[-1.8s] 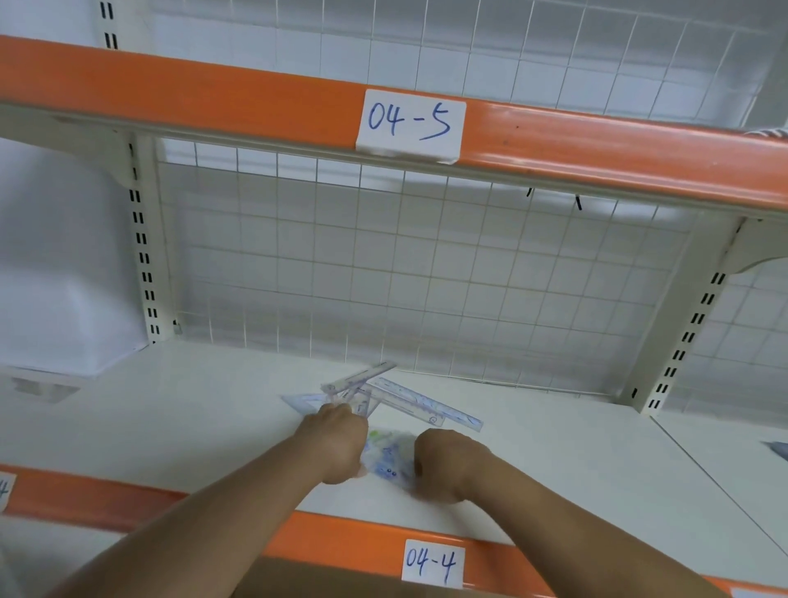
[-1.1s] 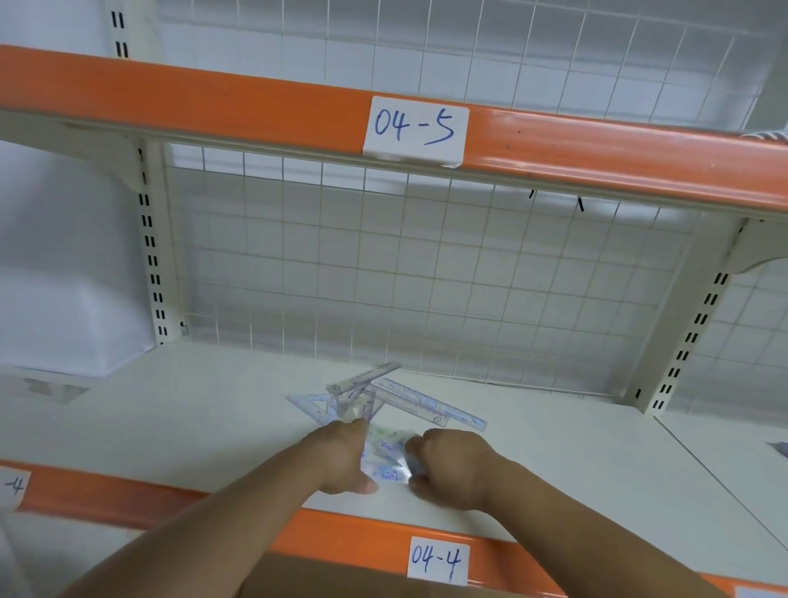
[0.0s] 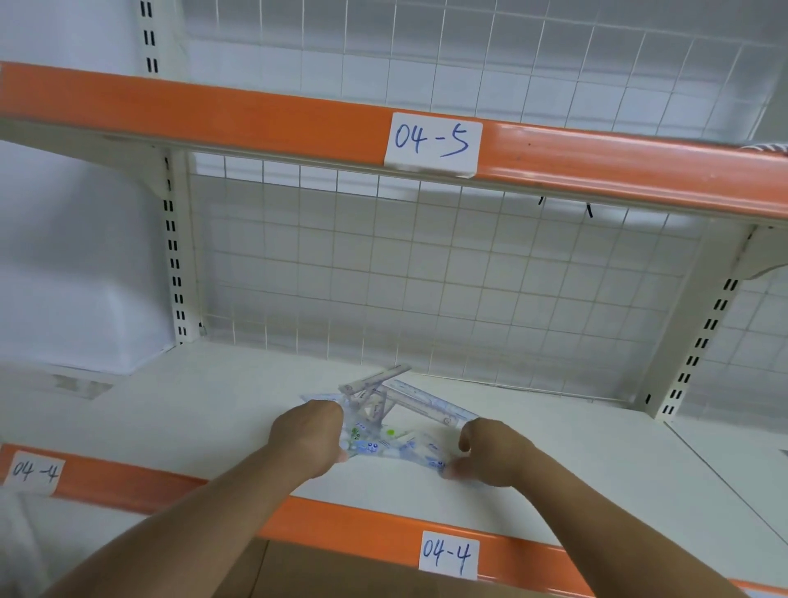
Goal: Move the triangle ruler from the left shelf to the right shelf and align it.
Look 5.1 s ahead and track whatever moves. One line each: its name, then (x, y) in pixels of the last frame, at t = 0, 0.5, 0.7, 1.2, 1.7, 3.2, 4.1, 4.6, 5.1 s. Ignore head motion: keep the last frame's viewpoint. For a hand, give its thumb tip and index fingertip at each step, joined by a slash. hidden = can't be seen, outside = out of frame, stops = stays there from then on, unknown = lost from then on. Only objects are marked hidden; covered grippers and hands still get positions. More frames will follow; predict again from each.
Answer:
clear triangle ruler with blue print: (428, 454) (415, 459) (414, 460) (412, 457) (414, 462) (474, 468) (776, 553) outside outside
clear triangle ruler with blue print: (366, 441) (351, 438) (350, 440) (351, 434) (346, 426) (371, 443) (621, 516) outside outside
left hand: (336, 444)/(327, 438) (323, 442)/(311, 426) (325, 443)/(313, 427) (329, 440)/(316, 426) (325, 439)/(308, 424) (352, 452)/(342, 436) (593, 519)/(583, 512) outside outside
right hand: (443, 467)/(462, 452) (428, 460)/(452, 463) (434, 466)/(449, 455) (426, 465)/(445, 443) (432, 472)/(445, 451) (510, 483)/(495, 453) outside/(776, 521) outside outside

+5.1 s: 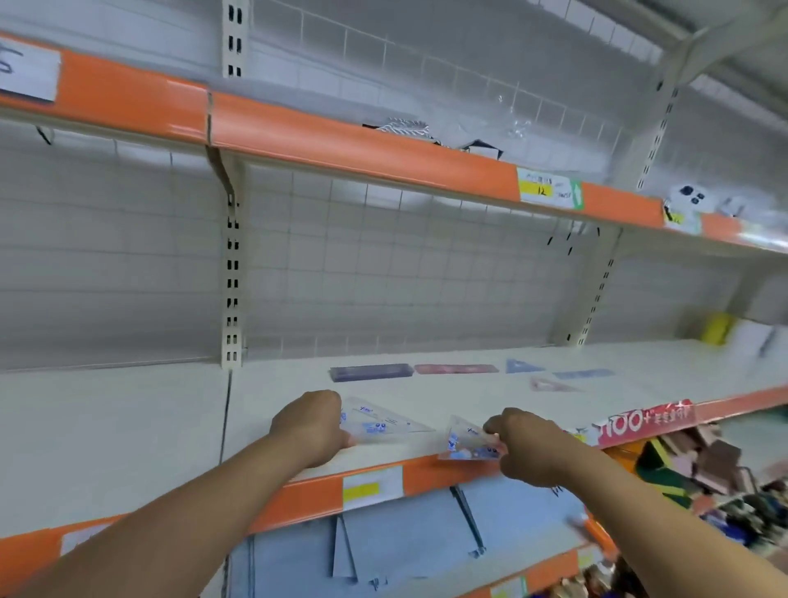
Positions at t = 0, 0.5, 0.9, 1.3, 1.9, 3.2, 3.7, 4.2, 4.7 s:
clear triangle ruler with blue print: (469, 441) (513, 404) (553, 389) (587, 401) (596, 401) (589, 401) (590, 399) (588, 401) (583, 403)
clear triangle ruler with blue print: (373, 422) (428, 397) (461, 394) (492, 412) (484, 421) stops
left hand: (352, 432)/(334, 420) (413, 405)/(398, 396) (450, 403)/(436, 398) (479, 424)/(466, 413) (472, 434)/(451, 419) (455, 439)/(418, 408) (453, 442)/(416, 414) stops
right hand: (505, 458)/(486, 436) (533, 421)/(512, 399) (556, 399)/(532, 388) (570, 406)/(552, 407) (570, 410)/(569, 410) (555, 420)/(546, 402) (554, 415)/(537, 394) (554, 415)/(535, 397) (553, 418)/(534, 400)

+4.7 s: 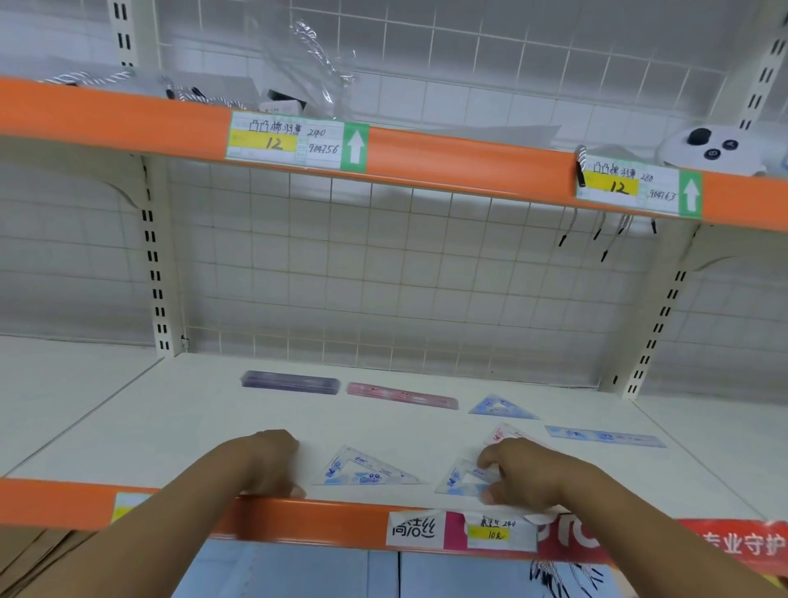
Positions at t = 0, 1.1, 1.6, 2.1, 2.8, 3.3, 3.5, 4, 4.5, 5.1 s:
clear triangle ruler with blue print: (468, 480) (396, 416) (394, 415) (399, 413) (399, 413) (399, 413) (399, 413) (399, 413) (399, 413) hidden
clear triangle ruler with blue print: (361, 470) (361, 470) (361, 470) (352, 468) (349, 466) (353, 462) (355, 465) (394, 421) (407, 421) (406, 421)
right hand: (478, 490)/(474, 457) (411, 422)/(418, 416) (403, 421)/(409, 411) (357, 483)/(374, 451) (368, 476)/(389, 460) (373, 474)/(372, 445) (375, 478)/(379, 456) (409, 425)/(413, 423) (423, 421)/(424, 415) (421, 421)/(421, 411)

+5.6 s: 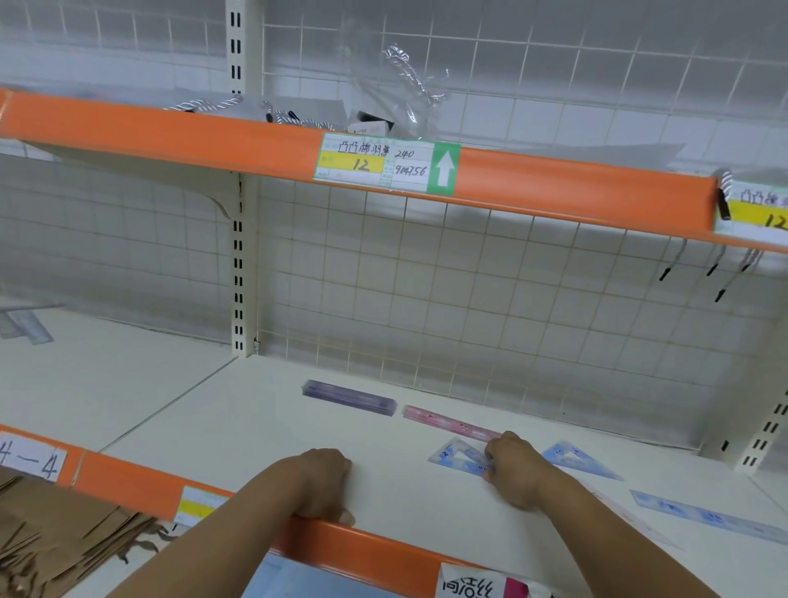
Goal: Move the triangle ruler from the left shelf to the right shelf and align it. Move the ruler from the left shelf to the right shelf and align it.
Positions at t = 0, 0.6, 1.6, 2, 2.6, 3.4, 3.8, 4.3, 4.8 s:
clear straight ruler with black lettering: hidden hidden (13, 324) (13, 324) (13, 324) (13, 324) (13, 324) (19, 327) (17, 346)
left hand: (355, 515)/(346, 464) (354, 482)/(343, 462) (217, 454)/(208, 450) outside outside outside outside outside outside
right hand: (478, 459)/(482, 453) (460, 455)/(465, 464) (311, 458)/(326, 462) (77, 449)/(107, 447) outside outside outside outside outside/(4, 351)

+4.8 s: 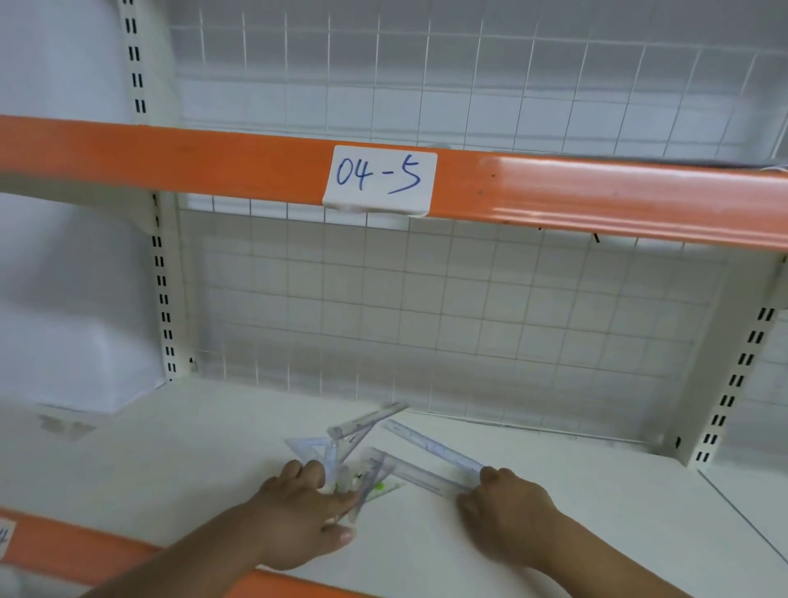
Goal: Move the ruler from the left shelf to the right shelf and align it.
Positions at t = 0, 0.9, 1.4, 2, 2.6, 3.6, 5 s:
clear straight ruler with black lettering: (422, 477) (424, 478) (421, 482) (419, 482) (421, 481) (448, 494) (526, 507)
clear straight ruler with scale marks: (368, 419) (368, 419) (373, 417) (379, 424) (376, 427) (359, 483) (430, 500)
clear purple-edged triangle ruler: (367, 485) (353, 515) stops
left hand: (364, 537)/(364, 491) (337, 505)/(336, 471) (361, 426)/(345, 422) (368, 433)/(350, 422) (336, 435)/(335, 433) (323, 505)/(318, 478) (385, 501)/(394, 472)
right hand: (469, 496)/(471, 501) (447, 492)/(464, 487) (447, 491)/(461, 469) (453, 494)/(460, 469) (454, 492)/(463, 470) (484, 507)/(492, 498) (583, 536)/(566, 502)

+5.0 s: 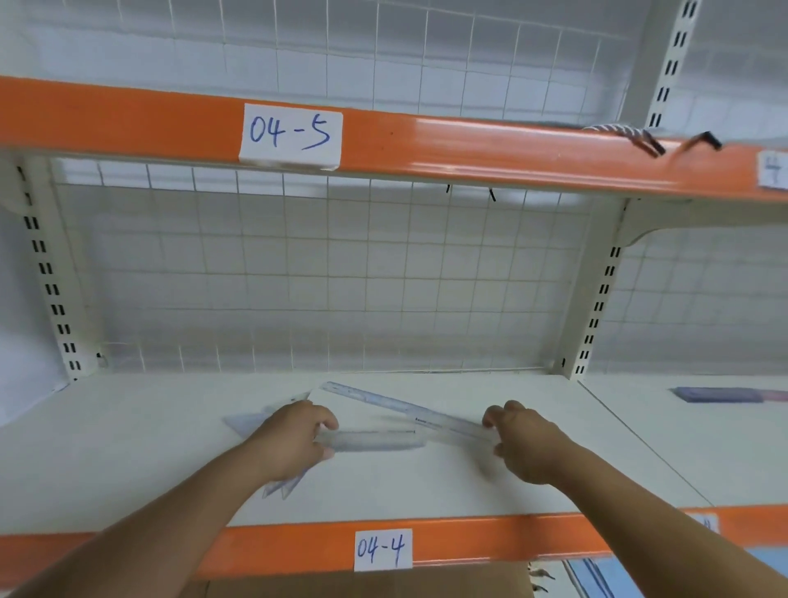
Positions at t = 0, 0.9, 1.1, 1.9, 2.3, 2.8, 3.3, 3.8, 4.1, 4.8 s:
clear straight ruler with black lettering: (454, 432) outside outside outside outside outside outside outside outside outside
clear straight ruler with scale marks: (373, 440) (713, 486) (785, 487) outside outside outside stops
left hand: (333, 447)/(339, 422) (691, 513)/(659, 478) (766, 510)/(730, 473) outside outside outside outside/(770, 442) outside/(774, 442) outside/(775, 442) outside/(739, 442)
right hand: (497, 440)/(484, 418) outside outside outside outside outside outside outside outside outside

